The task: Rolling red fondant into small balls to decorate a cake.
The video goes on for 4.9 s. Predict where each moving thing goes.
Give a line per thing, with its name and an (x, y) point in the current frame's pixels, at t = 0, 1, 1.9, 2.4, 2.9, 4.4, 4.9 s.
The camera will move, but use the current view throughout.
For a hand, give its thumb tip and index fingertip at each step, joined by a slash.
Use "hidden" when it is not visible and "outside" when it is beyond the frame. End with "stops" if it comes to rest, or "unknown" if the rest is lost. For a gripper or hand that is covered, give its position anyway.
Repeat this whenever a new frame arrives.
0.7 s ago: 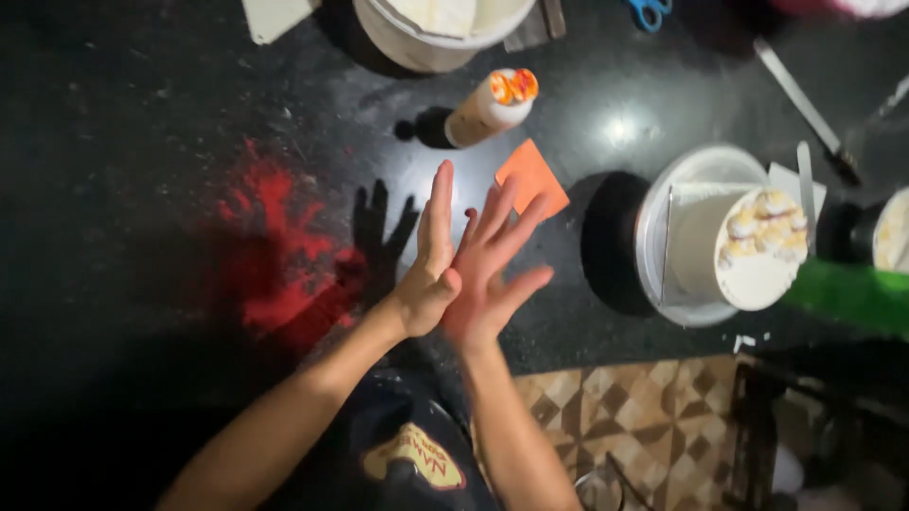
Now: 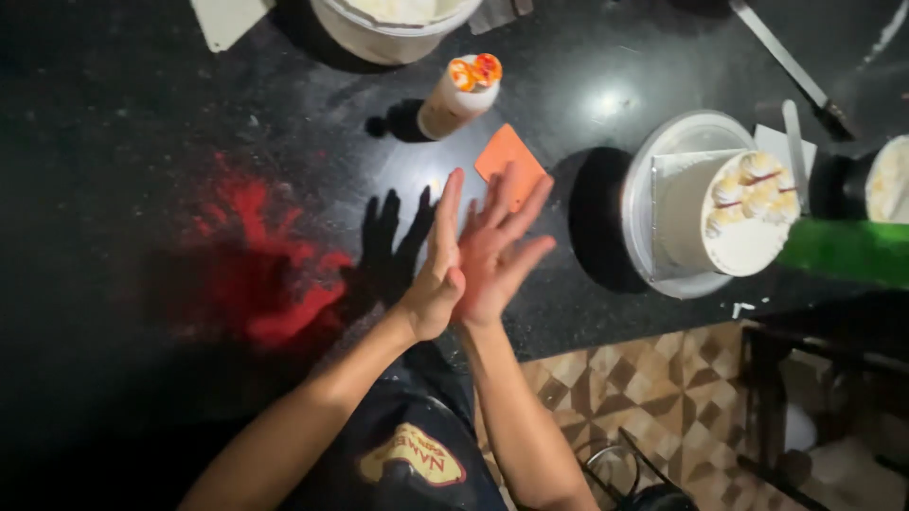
left hand: (454, 278)/(449, 174) (436, 315)/(433, 302) (427, 319)/(384, 255) (367, 399)/(367, 286) (374, 352)/(387, 250) (407, 193)/(411, 176) (393, 250)/(395, 229)
right hand: (543, 253)/(517, 195) (466, 277)/(438, 262) (403, 342)/(396, 273) (390, 380)/(426, 289) (391, 373)/(461, 298) (427, 259)/(425, 253) (466, 250)/(467, 241)

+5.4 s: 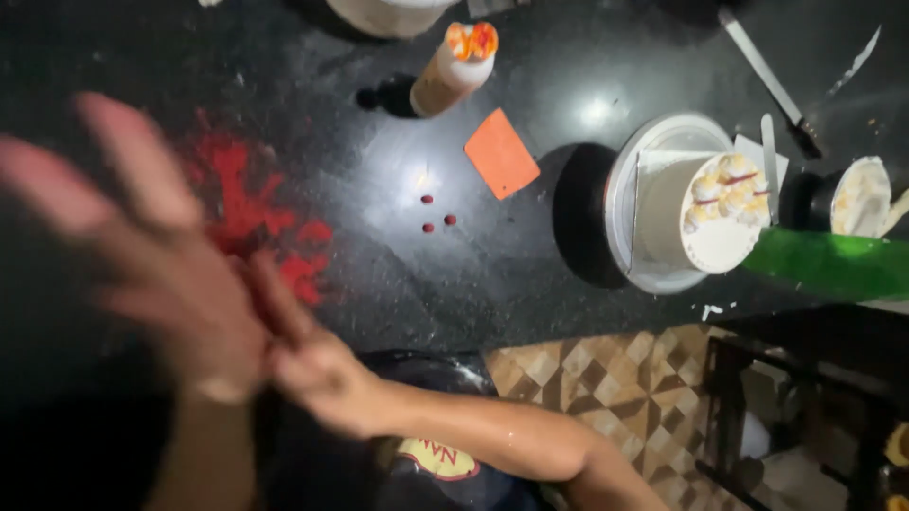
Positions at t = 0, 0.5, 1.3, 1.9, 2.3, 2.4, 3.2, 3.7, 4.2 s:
left hand: (308, 363)/(255, 229) (312, 406)/(267, 256) (336, 385)/(321, 243) (282, 349)/(288, 196) (228, 325)/(271, 177) (252, 311)/(287, 176) (275, 267)/(320, 175) (286, 270)/(347, 161) (302, 269)/(352, 151)
right hand: (318, 287)/(266, 224) (306, 280)/(293, 172) (343, 328)/(338, 204) (363, 274)/(387, 158) (302, 277)/(379, 163) (305, 265)/(382, 162) (339, 329)/(374, 216) (344, 350)/(392, 196) (468, 278)/(459, 152)

